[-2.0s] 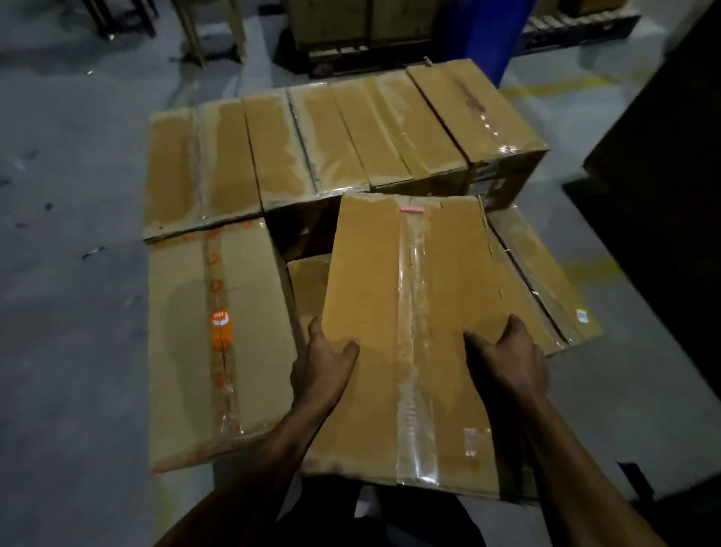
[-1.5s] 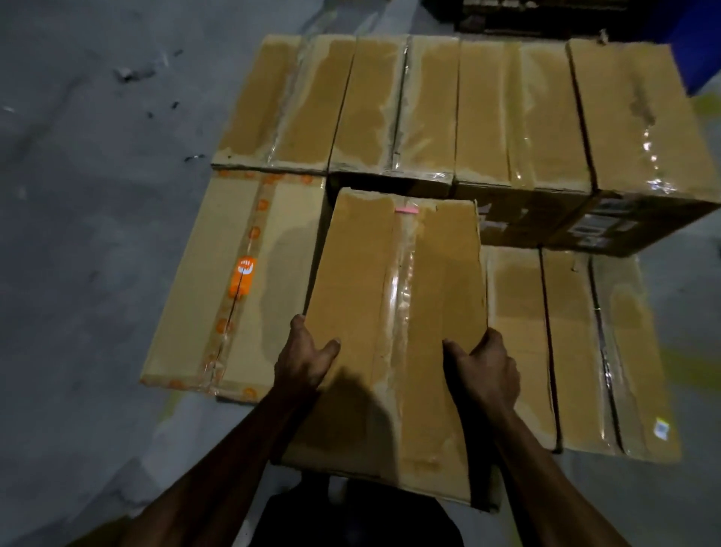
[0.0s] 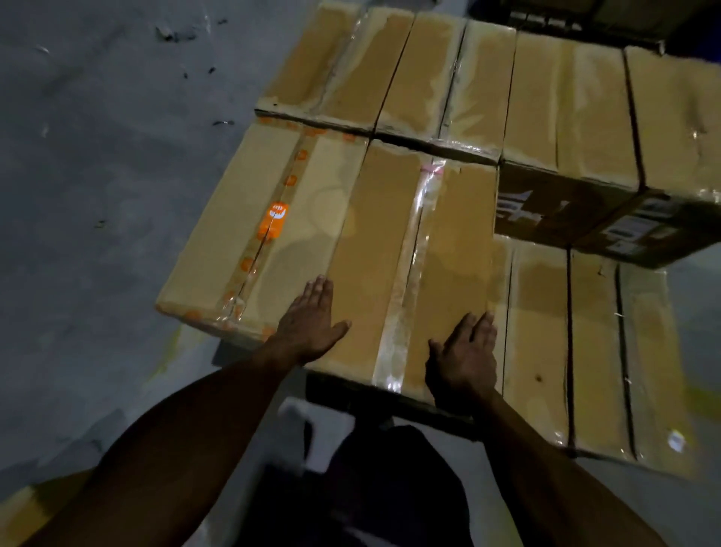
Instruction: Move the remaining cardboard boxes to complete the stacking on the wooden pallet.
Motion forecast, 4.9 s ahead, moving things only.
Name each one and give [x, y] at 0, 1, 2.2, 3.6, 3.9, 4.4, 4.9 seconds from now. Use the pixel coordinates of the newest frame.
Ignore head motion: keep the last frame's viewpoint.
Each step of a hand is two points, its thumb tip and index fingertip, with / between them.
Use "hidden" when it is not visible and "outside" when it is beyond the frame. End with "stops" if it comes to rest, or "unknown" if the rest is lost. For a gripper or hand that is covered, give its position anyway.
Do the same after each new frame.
cardboard box with pink sticker: [412, 268] [409, 261] [413, 259] [425, 259] stops
cardboard box with orange-printed tape: [272, 223] [272, 223] [272, 223] [271, 220] [267, 218] [275, 222] [287, 247]
left hand: [349, 317]/[324, 275] [301, 353]/[308, 311] [282, 345]/[285, 306] [212, 262]/[182, 254] [212, 264]/[185, 253] [227, 205]/[225, 212] [281, 106]/[281, 134]
right hand: [432, 336]/[476, 314] [390, 389]/[433, 344] [316, 354]/[352, 315] [271, 358]/[291, 300] [246, 330]/[288, 296] [273, 251]/[311, 233] [312, 147]/[371, 152]

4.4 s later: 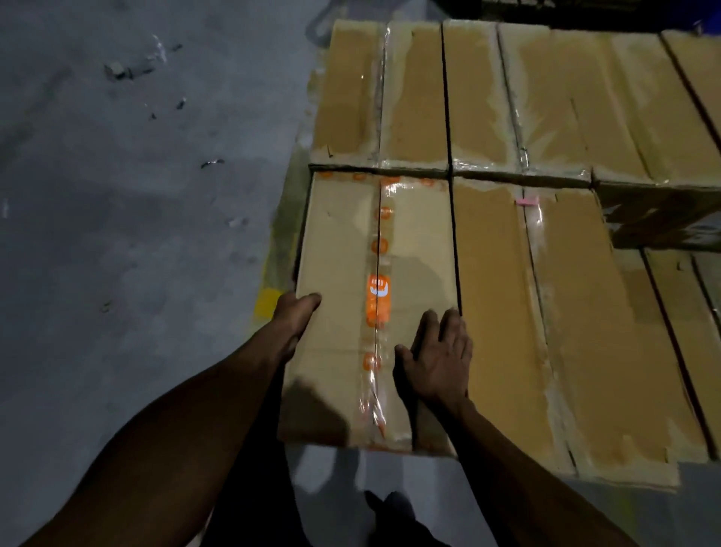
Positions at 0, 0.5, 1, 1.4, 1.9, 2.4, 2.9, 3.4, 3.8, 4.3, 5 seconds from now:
cardboard box with orange-printed tape: [377, 302] [384, 321] [381, 312] [377, 309] [373, 297] stops
left hand: [320, 295]/[313, 300] [325, 156]/[316, 181] [336, 152]/[320, 173] [336, 178]/[325, 176] [272, 325]/[281, 306] [137, 453]/[186, 425] outside/[58, 501] outside outside outside outside
right hand: [400, 344]/[432, 312] [392, 205]/[458, 199] [392, 201]/[459, 192] [379, 228]/[425, 238] [281, 382]/[316, 403] outside outside outside outside outside outside

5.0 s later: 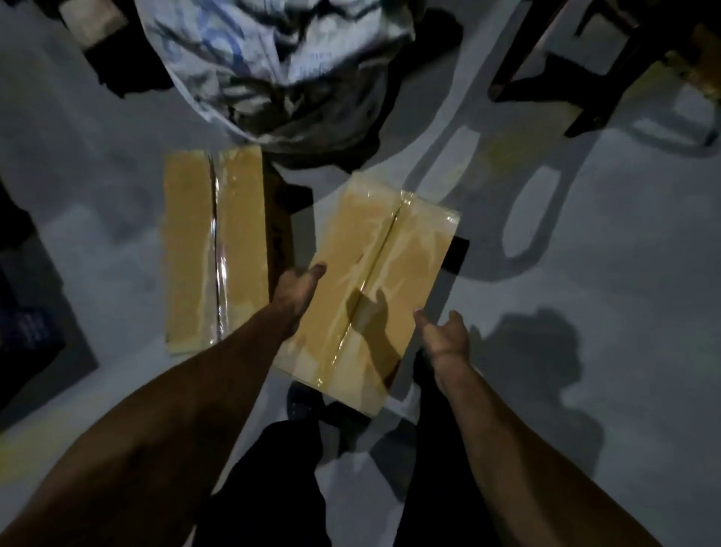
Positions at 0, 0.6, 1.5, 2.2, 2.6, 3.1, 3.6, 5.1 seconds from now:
cardboard box with brown tape: [364, 291] [368, 282] [375, 305] [237, 489] outside outside outside outside
left hand: [325, 263]/[316, 279] [333, 271]/[308, 270] [333, 280]/[318, 310] [42, 524]/[90, 539] unknown
right hand: [416, 304]/[452, 311] [390, 310]/[418, 314] [410, 306]/[433, 317] [317, 457]/[387, 407] outside unknown

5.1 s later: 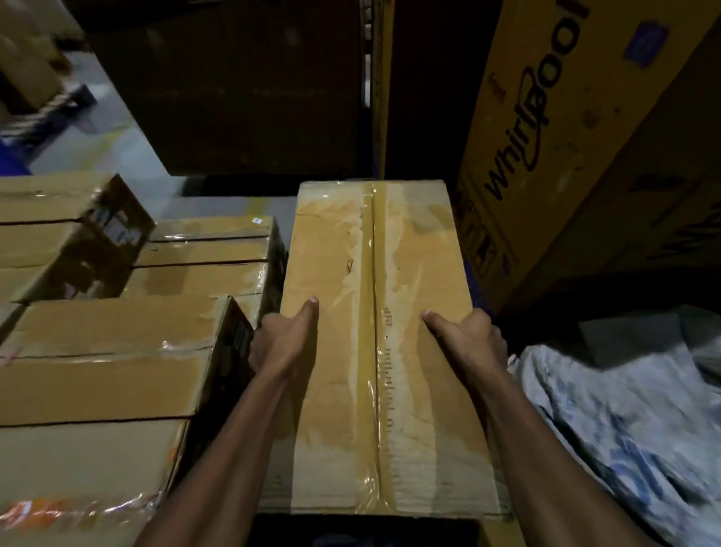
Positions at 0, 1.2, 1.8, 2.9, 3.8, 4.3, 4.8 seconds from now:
cardboard box with brown tape: [374, 333] [294, 159] [242, 161] [178, 218] [159, 247] [163, 242] [168, 234]
left hand: [311, 293]/[295, 329] [259, 159]/[227, 156] [205, 158]/[177, 169] [159, 229]/[132, 267] [156, 276]/[123, 304] [187, 275]/[154, 299] [236, 289]/[198, 293]
right hand: [426, 306]/[459, 314] [317, 142]/[336, 124] [247, 133]/[249, 120] [173, 195]/[167, 186] [171, 234]/[160, 218] [201, 235]/[186, 223] [252, 243]/[217, 232]

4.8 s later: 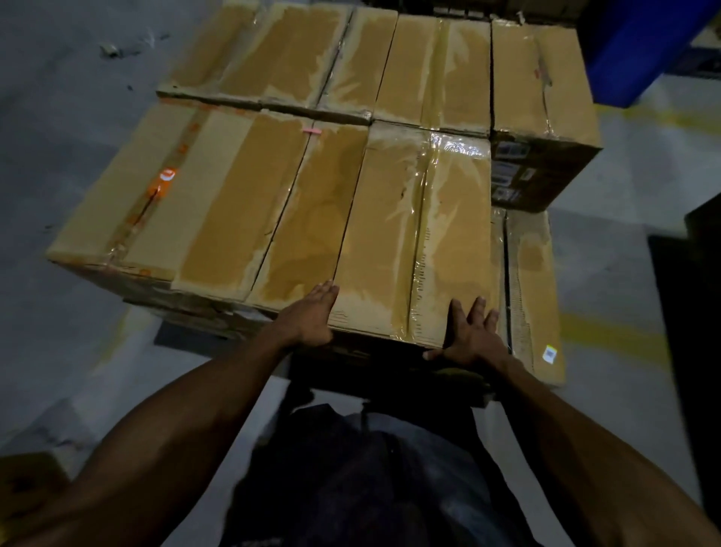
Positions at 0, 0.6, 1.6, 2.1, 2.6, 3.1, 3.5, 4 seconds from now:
cardboard box with brown tape: [420, 231] [414, 233] [418, 215] [418, 215] hidden hidden hidden hidden
left hand: [331, 331]/[334, 280] [329, 321]/[337, 278] [320, 320]/[317, 311] [182, 380]/[162, 388] outside outside outside outside
right hand: [422, 356]/[458, 298] [425, 352]/[456, 297] [379, 292]/[392, 279] [231, 326]/[237, 304] outside outside outside outside

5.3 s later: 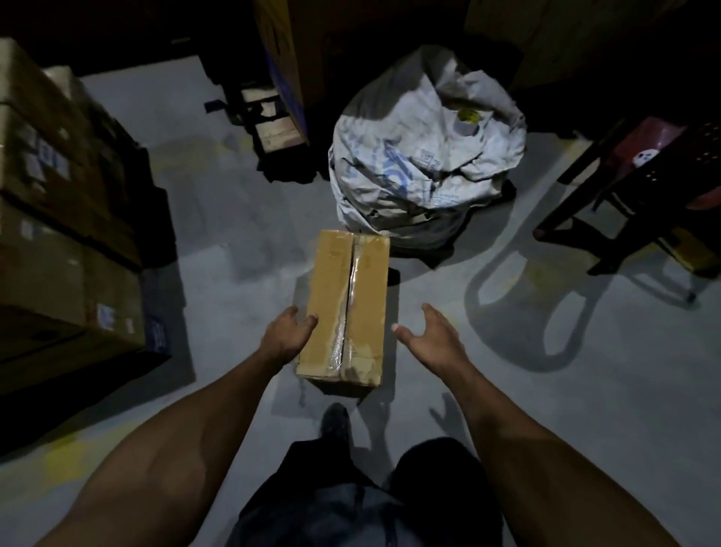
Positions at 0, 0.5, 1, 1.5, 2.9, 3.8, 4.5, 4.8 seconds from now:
cardboard box with torn top: [347, 307] [347, 307] [348, 301] [346, 298] [148, 146] outside outside outside
left hand: [315, 312]/[295, 309] [312, 285]/[312, 296] [318, 301]/[306, 311] [321, 292]/[309, 311] [37, 113]/[59, 170] outside outside outside
right hand: [393, 323]/[426, 300] [386, 281]/[410, 280] [364, 304]/[383, 307] [361, 306]/[375, 305] [165, 102]/[210, 109] outside outside outside

